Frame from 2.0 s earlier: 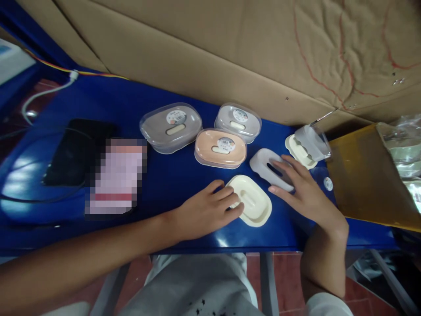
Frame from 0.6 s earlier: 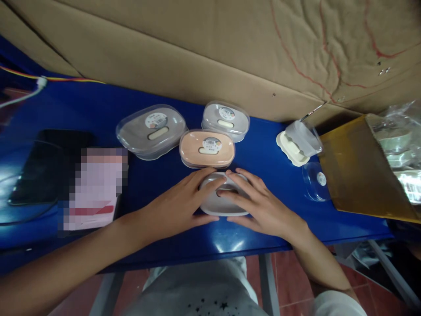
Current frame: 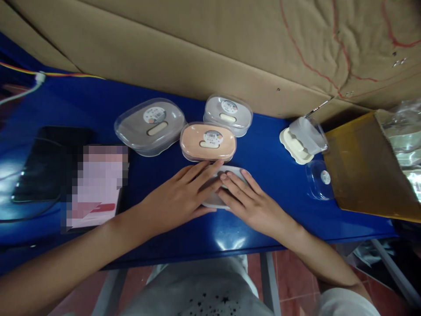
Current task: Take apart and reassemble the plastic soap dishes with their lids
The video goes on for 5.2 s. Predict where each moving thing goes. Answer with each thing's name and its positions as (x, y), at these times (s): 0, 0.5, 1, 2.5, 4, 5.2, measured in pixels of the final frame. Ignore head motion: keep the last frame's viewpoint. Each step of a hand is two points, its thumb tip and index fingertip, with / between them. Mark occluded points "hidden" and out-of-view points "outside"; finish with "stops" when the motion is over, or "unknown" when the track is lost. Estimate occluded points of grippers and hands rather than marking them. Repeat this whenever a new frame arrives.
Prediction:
small clear lid: (320, 179) (322, 180) (280, 174) (262, 147) stops
small gray slotted tray: (224, 187) (230, 190) (231, 192) (260, 151) stops
small clear lid: (313, 134) (313, 134) (313, 134) (313, 134) (313, 134) (308, 148)
small gray slotted tray: (307, 136) (307, 136) (307, 136) (307, 136) (298, 164) (231, 195)
small cream base: (295, 147) (295, 147) (295, 147) (295, 147) (235, 201) hidden
left hand: (209, 202)/(226, 181) (210, 204)/(228, 186) (214, 206)/(231, 175) (220, 205)/(234, 180) (217, 212)/(238, 188) (210, 208)/(230, 188)
right hand: (232, 205)/(215, 192) (315, 170)/(327, 158) (272, 192)/(273, 174) (275, 155)/(270, 135) (303, 175)/(302, 166) (295, 160)/(312, 143)

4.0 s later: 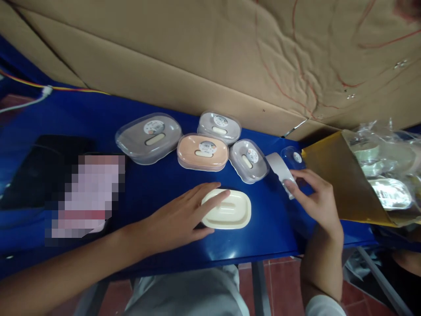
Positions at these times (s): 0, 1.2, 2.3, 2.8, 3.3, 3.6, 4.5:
large clear lid: (149, 136) (149, 136) (149, 136) (149, 136) (149, 136) (149, 136) (150, 116)
medium clear lid: (203, 150) (203, 150) (203, 150) (203, 150) (206, 169) (211, 169) (221, 170)
small clear lid: (219, 126) (219, 126) (219, 126) (219, 126) (219, 126) (219, 126) (227, 130)
small clear lid: (249, 159) (249, 159) (249, 159) (249, 159) (249, 159) (250, 159) (292, 154)
small clear lid: (293, 159) (292, 160) (220, 200) (233, 208) (286, 185) (307, 194) (307, 194)
small gray slotted tray: (282, 173) (223, 201) (223, 206) (233, 211) (285, 188) (306, 197) (306, 197)
left hand: (208, 221)/(228, 196) (201, 216)/(221, 195) (211, 222)/(224, 182) (212, 223)/(223, 183) (201, 188)/(207, 173) (204, 180)/(206, 167) (165, 131)/(155, 109)
right hand: (286, 183)/(285, 175) (281, 171)/(295, 156) (216, 230)/(220, 189) (236, 233)/(232, 198) (272, 193)/(283, 160) (248, 171)/(249, 150) (231, 139)/(227, 122)

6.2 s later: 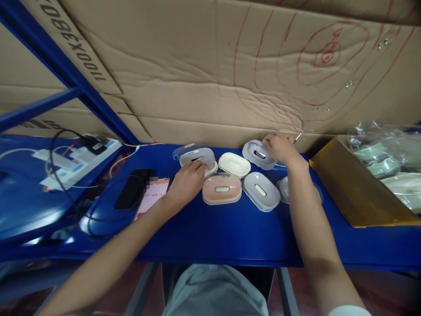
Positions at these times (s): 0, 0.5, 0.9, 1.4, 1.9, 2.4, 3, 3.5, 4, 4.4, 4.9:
peach slotted tray: (222, 189) (228, 192) (229, 189) (222, 178) (196, 190) (196, 190) (196, 190) (196, 190) (198, 189) (201, 198) (229, 203)
medium cream base: hidden hidden (239, 202) (239, 202) (234, 208) (235, 207) (239, 213) (243, 210) (236, 205) (230, 209) (240, 219)
small gray slotted tray: (259, 154) (240, 154) stops
small gray slotted tray: (261, 190) (259, 191) (261, 182) (280, 155) (288, 153) stops
small clear lid: (299, 190) (299, 190) (299, 190) (299, 190) (301, 189) (303, 177) stops
small gray slotted tray: (299, 193) (299, 193) (299, 193) (299, 193) (299, 193) (299, 193) (296, 190) (268, 152) stops
left hand: (202, 172)/(209, 171) (230, 208)/(233, 195) (230, 203)/(236, 194) (225, 190)/(230, 183) (235, 210)/(239, 205) (238, 218)/(239, 212) (239, 230)/(243, 218) (234, 221)/(249, 220) (202, 205)/(207, 193) (196, 213)/(202, 206) (237, 223)/(242, 213)
right hand: (264, 141)/(263, 143) (253, 198)/(260, 192) (264, 183)/(261, 181) (286, 162)/(278, 155) (301, 201)/(301, 184) (306, 183)/(304, 178) (299, 196)/(294, 186) (274, 170)/(264, 160) (233, 227)/(227, 215) (239, 222)/(229, 224) (246, 213)/(243, 206)

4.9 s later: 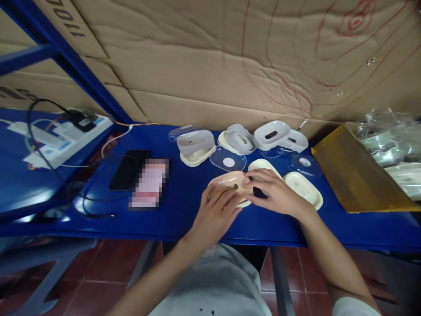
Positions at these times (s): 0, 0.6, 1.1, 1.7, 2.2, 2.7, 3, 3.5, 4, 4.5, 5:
medium clear lid: (228, 160) (228, 160) (228, 160) (228, 160) (228, 160) (228, 160) (228, 160) (233, 183) (232, 196) (229, 188) (226, 183)
peach slotted tray: (230, 186) (232, 189) (238, 192) (241, 192) (242, 192) (238, 197) (232, 198) (226, 190) (232, 198) (229, 190) (227, 185)
small cream base: (263, 169) (263, 169) (257, 170) (238, 183) (264, 171) (265, 172) stops
left hand: (238, 206)/(243, 197) (226, 207)/(233, 197) (228, 204)/(239, 198) (228, 203)/(236, 181) (228, 208)/(237, 193) (226, 207)/(227, 201) (224, 215)/(220, 203) (222, 194)/(233, 175) (221, 210)/(232, 183) (223, 204)/(231, 175) (222, 200)/(227, 170)
right hand: (248, 197)/(244, 190) (249, 193)/(248, 183) (266, 192)/(261, 182) (242, 208)/(235, 197) (263, 185)/(260, 178) (263, 179)/(259, 175) (243, 176)/(237, 173) (258, 176)/(248, 171) (233, 217)/(227, 192) (234, 209)/(224, 184) (232, 198)/(221, 179)

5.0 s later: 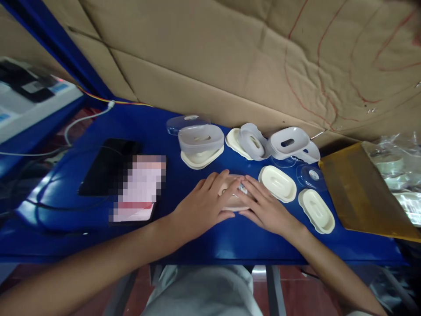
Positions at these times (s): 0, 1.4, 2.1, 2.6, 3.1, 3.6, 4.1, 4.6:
large gray slotted tray: (201, 138) (201, 138) (200, 137) (218, 142) (217, 137) stops
medium clear lid: (236, 192) (232, 185) (231, 182) (228, 179) (220, 166) (216, 166) stops
peach slotted tray: (236, 195) (232, 187) (230, 184) (227, 181) (220, 169) (215, 169) stops
small cream base: (278, 183) (278, 183) (278, 183) (278, 183) (277, 182) (251, 208) (242, 204) (241, 205)
small gray slotted tray: (289, 142) (289, 142) (289, 142) (289, 142) (289, 142) (289, 142) (289, 145) (264, 192)
left hand: (229, 212)/(240, 180) (234, 202)/(239, 173) (221, 198)/(226, 175) (217, 194)/(225, 177) (215, 182)/(220, 164) (236, 221)/(240, 217) (233, 219)/(234, 212) (238, 212)/(246, 184)
right hand: (241, 210)/(232, 190) (242, 200)/(228, 189) (211, 150)/(204, 139) (236, 150)/(226, 144) (279, 194)/(271, 186) (317, 209)/(316, 196) (297, 168)/(294, 154) (269, 211)/(255, 200)

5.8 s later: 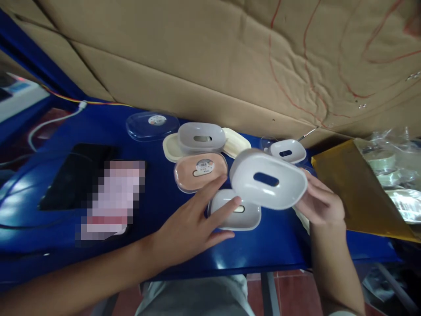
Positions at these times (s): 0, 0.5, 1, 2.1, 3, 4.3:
small gray slotted tray: (268, 179) (247, 207) (255, 179) stops
small clear lid: (304, 176) (304, 176) (304, 176) (238, 213) (238, 213) (223, 196)
small gray slotted tray: (235, 210) (236, 210) (237, 211) (240, 216) (239, 215) (222, 200)
small cream base: (236, 143) (236, 143) (236, 143) (236, 143) (236, 143) (234, 156)
left hand: (225, 229)/(238, 201) (226, 232)/(233, 207) (225, 231)/(227, 223) (228, 235)/(236, 199) (230, 237)/(240, 200) (204, 215)/(216, 194)
right hand: (297, 179)/(278, 179) (267, 223)/(256, 189) (266, 196)/(264, 176) (235, 242)/(234, 195) (235, 238)/(234, 190) (241, 171)/(240, 169)

